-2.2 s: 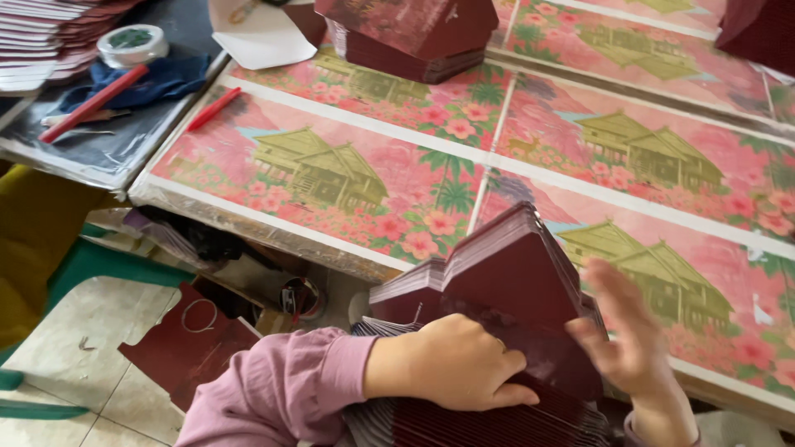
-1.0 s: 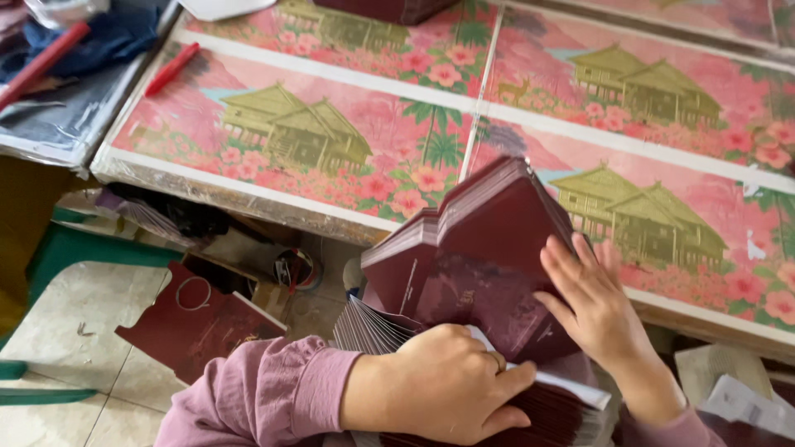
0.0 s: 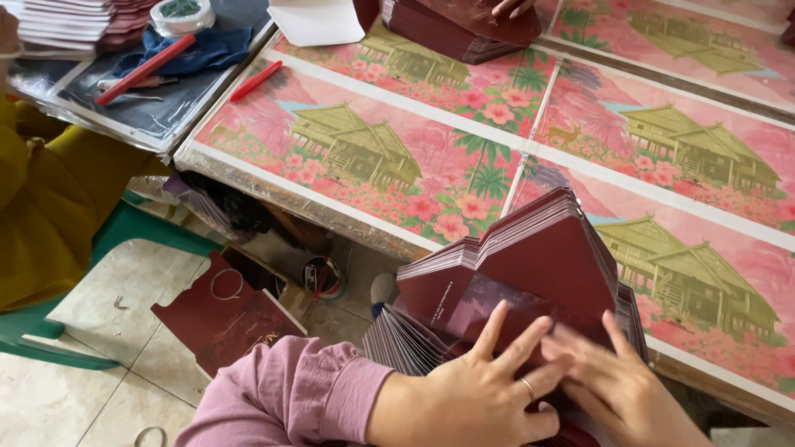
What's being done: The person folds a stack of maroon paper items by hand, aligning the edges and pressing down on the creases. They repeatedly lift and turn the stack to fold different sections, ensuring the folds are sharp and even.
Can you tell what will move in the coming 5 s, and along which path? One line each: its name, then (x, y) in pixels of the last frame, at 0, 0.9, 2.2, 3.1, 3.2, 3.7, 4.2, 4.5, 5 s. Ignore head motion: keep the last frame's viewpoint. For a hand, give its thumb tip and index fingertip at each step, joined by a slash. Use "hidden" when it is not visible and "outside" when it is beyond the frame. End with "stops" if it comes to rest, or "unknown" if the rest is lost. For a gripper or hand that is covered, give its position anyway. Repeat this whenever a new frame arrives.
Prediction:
left hand: (542, 429)/(548, 412) (543, 439)/(554, 415) (558, 446)/(568, 401) (557, 441)/(578, 400) (555, 441)/(587, 392) (558, 446)/(591, 393) (544, 414)/(601, 414) (536, 416)/(570, 407) (538, 408)/(567, 407)
right hand: (579, 379)/(555, 353) (586, 369)/(571, 348) (590, 375)/(573, 360) (591, 378)/(574, 357) (607, 351)/(588, 331) (606, 328)/(601, 294) (609, 347)/(594, 321) (584, 375)/(568, 360) (609, 382)/(591, 378)

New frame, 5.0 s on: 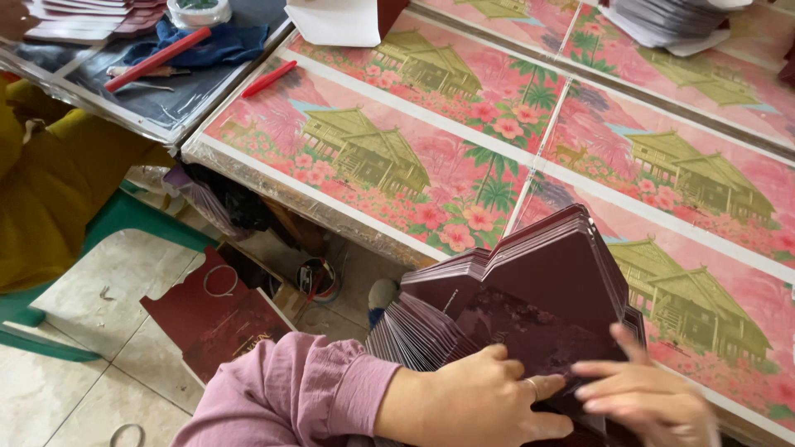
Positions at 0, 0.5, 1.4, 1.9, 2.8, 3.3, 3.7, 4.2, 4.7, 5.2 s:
stack of maroon paper envelopes: (509, 360) (513, 361) (522, 369) (516, 362) (513, 370) (516, 376) (526, 371) (528, 369) (534, 360) (533, 367)
left hand: (541, 427)/(570, 427) outside/(593, 411) outside/(605, 422) outside/(590, 404) outside/(570, 396) outside/(555, 409) outside/(561, 411) outside/(568, 409) (584, 431)/(532, 376) outside/(605, 395)
right hand: (613, 405)/(594, 400) (618, 385)/(600, 371) (630, 358)/(619, 329) (578, 344)/(592, 308) (567, 329)/(580, 294) (579, 350)/(579, 323) (562, 368)/(598, 302) (576, 411)/(571, 360) (623, 362)/(605, 338) (637, 374)/(611, 346)

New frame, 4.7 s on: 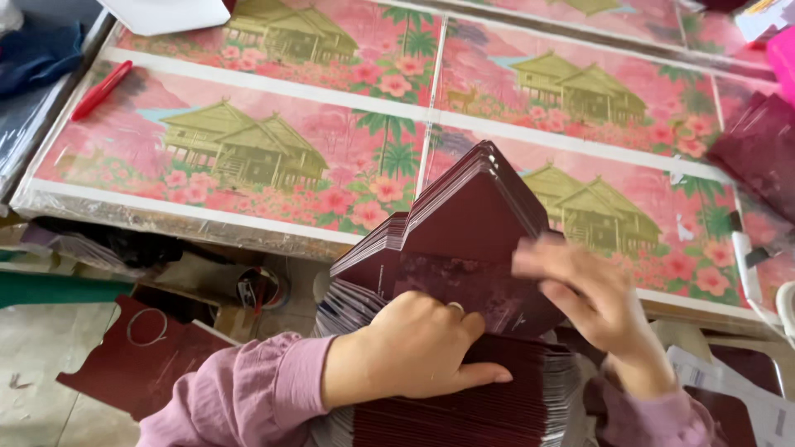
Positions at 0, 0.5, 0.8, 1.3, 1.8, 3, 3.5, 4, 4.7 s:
left hand: (508, 378)/(457, 337) (502, 407)/(518, 339) (502, 395)/(489, 346) (499, 400)/(496, 356) (504, 396)/(512, 351) (498, 404)/(494, 355) (500, 403)/(503, 352) (498, 406)/(514, 344) (499, 400)/(499, 342)
right hand: (531, 299)/(513, 280) (542, 309)/(517, 288) (512, 301)/(496, 284) (518, 313)/(505, 307) (519, 310)/(512, 295) (507, 318)/(500, 307) (519, 330)/(506, 311) (525, 291)/(512, 278) (513, 304)/(500, 295)

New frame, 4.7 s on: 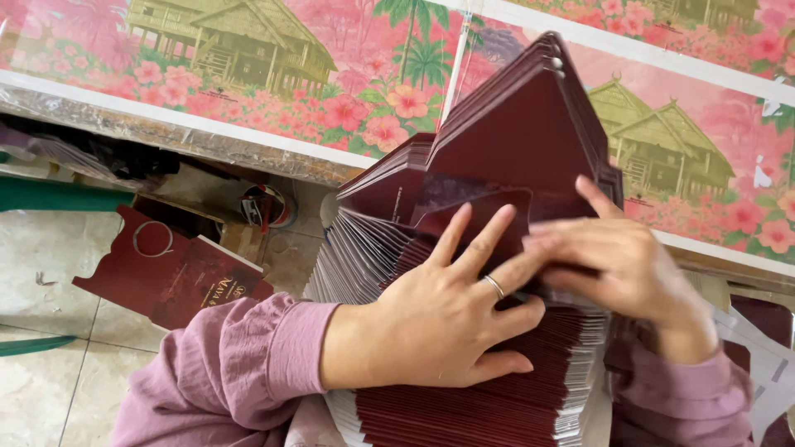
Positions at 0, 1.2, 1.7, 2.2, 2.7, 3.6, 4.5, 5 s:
left hand: (531, 367)/(537, 301) (530, 368)/(521, 294) (530, 365)/(532, 300) (532, 235)/(533, 168) (535, 285)/(500, 244) (532, 287)/(529, 263) (534, 285)/(544, 253) (533, 292)/(555, 250)
right hand: (556, 255)/(540, 243) (545, 235)/(534, 223) (560, 271)/(534, 245) (567, 246)/(556, 224) (569, 251)/(540, 230) (548, 221)/(544, 212) (572, 228)/(548, 207) (577, 205)/(564, 172)

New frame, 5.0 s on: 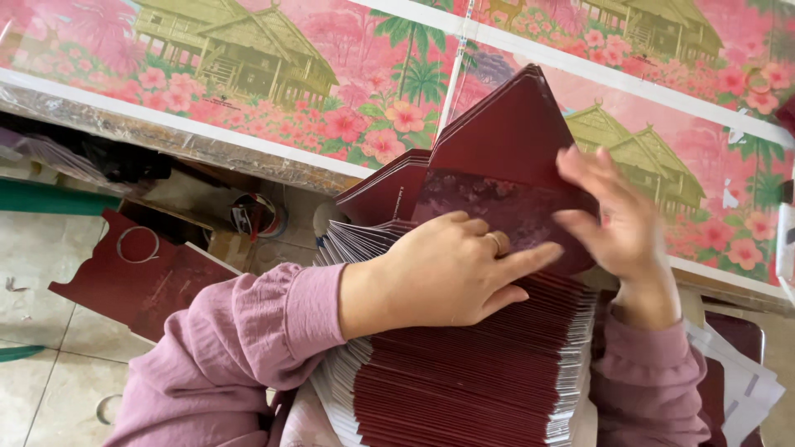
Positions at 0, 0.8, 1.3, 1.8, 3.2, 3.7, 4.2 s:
stack of maroon paper envelopes: (470, 283) (468, 285) (469, 289) (464, 291) (466, 314) (471, 300) (471, 299)
left hand: (527, 298)/(548, 258) (527, 297)/(541, 244) (526, 297)/(521, 249) (523, 295)/(518, 248) (531, 243)/(519, 166) (379, 265)/(383, 187) (433, 329)/(431, 222)
right hand: (568, 217)/(556, 186) (554, 214)/(555, 173) (537, 206)/(544, 154) (529, 209)/(532, 166) (573, 252)/(566, 185) (641, 292)/(633, 231) (520, 266)/(513, 199)

